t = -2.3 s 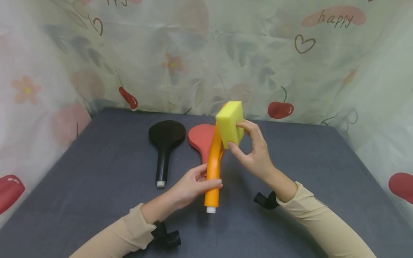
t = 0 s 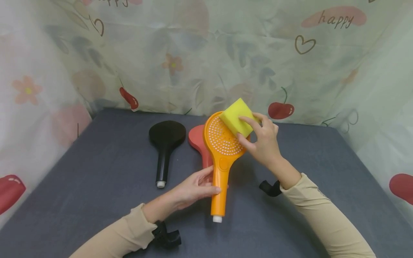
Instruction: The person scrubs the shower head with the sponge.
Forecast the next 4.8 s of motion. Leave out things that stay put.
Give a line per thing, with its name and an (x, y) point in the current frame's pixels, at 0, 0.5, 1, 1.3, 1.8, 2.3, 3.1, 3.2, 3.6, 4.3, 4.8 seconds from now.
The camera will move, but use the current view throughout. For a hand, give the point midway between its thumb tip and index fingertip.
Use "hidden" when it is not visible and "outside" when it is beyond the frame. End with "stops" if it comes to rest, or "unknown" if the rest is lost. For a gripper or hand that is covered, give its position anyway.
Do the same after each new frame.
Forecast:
orange shower head: (223, 158) (220, 157) (221, 156) (221, 156) (221, 155) (220, 154) (221, 154) (221, 154) (219, 154) (216, 152) (215, 147)
yellow sponge: (237, 119) (223, 136) (237, 122) (234, 129) (237, 132) (238, 133) (248, 127) (245, 130) (241, 138) (232, 146) (230, 156)
left hand: (223, 175) (222, 173) (222, 174) (222, 174) (222, 173) (221, 172) (220, 172) (220, 172) (220, 171) (217, 164) (217, 164)
right hand: (237, 128) (225, 146) (237, 132) (235, 139) (238, 141) (239, 142) (247, 136) (245, 139) (242, 147) (236, 156) (233, 165)

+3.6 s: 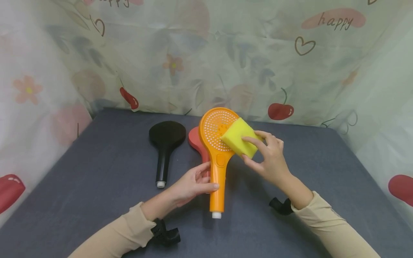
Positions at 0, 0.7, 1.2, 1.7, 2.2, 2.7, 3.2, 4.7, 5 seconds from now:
orange shower head: (219, 154) (216, 152) (215, 147) (213, 146) (212, 149) (212, 146) (214, 143) (212, 147) (211, 148)
yellow sponge: (241, 138) (232, 147) (230, 156) (229, 158) (226, 160) (225, 158) (219, 164) (214, 178) (214, 185)
left hand: (220, 171) (217, 164) (217, 164) (209, 148) (206, 147) (199, 140) (199, 138) stops
right hand: (242, 147) (236, 156) (233, 165) (231, 167) (230, 169) (227, 169) (222, 175) (219, 188) (219, 193)

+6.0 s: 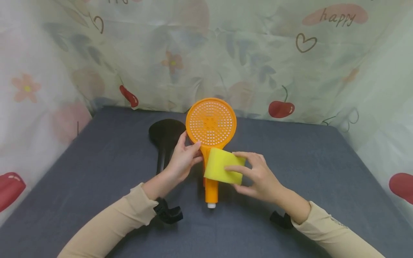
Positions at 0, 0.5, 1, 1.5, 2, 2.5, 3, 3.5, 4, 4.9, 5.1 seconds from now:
orange shower head: (211, 144) (205, 141) (208, 143) (207, 143) (207, 144) (207, 144) (209, 143) (212, 147) (214, 152) (213, 145) (214, 147)
yellow sponge: (225, 166) (220, 191) (223, 169) (222, 189) (220, 191) (224, 176) (224, 176) (223, 177) (221, 179) (225, 158) (225, 155)
left hand: (197, 135) (194, 132) (196, 134) (194, 133) (206, 139) (209, 141) (212, 142) (211, 141) (208, 140) (205, 143) (205, 143)
right hand: (227, 177) (226, 197) (227, 179) (227, 196) (226, 198) (229, 186) (229, 185) (228, 186) (226, 188) (228, 169) (228, 166)

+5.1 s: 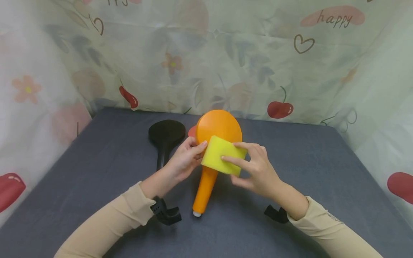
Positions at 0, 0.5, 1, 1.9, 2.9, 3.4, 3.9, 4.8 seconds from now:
orange shower head: (212, 147) (210, 147) (207, 145) (205, 144) (203, 144) (203, 146) (202, 145) (202, 140)
yellow sponge: (224, 156) (218, 177) (216, 175) (215, 186) (216, 187) (218, 158) (215, 194) (218, 173)
left hand: (203, 143) (199, 135) (194, 134) (192, 133) (191, 133) (193, 137) (189, 133) (190, 130)
right hand: (226, 166) (222, 185) (221, 183) (220, 192) (221, 192) (222, 169) (221, 198) (223, 180)

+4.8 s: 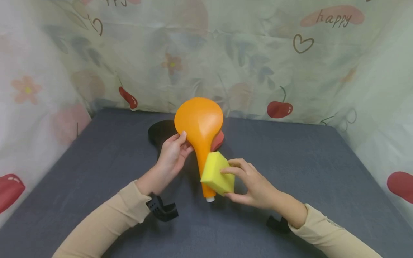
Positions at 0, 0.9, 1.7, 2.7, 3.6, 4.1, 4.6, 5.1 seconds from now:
orange shower head: (202, 140) (200, 134) (201, 135) (191, 128) (188, 129) (188, 127) (187, 121) (186, 119)
yellow sponge: (217, 173) (220, 165) (224, 161) (220, 170) (225, 167) (229, 163) (228, 165) (226, 169)
left hand: (189, 130) (184, 126) (186, 125) (175, 118) (171, 119) (171, 117) (171, 113) (173, 111)
right hand: (223, 180) (223, 164) (225, 157) (222, 176) (224, 173) (231, 157) (233, 155) (231, 158)

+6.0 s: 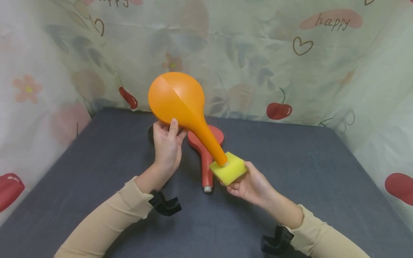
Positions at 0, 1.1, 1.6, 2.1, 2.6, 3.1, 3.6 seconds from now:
orange shower head: (190, 116) (183, 118) (195, 133) (213, 145) (226, 151) (238, 155) (247, 153)
yellow sponge: (228, 169) (226, 167) (238, 151) (248, 143) (265, 139) (277, 139) (280, 141)
left hand: (175, 115) (170, 113) (184, 122) (201, 132) (216, 137) (229, 140) (237, 140)
right hand: (233, 159) (227, 158) (239, 146) (249, 142) (265, 139) (277, 139) (280, 140)

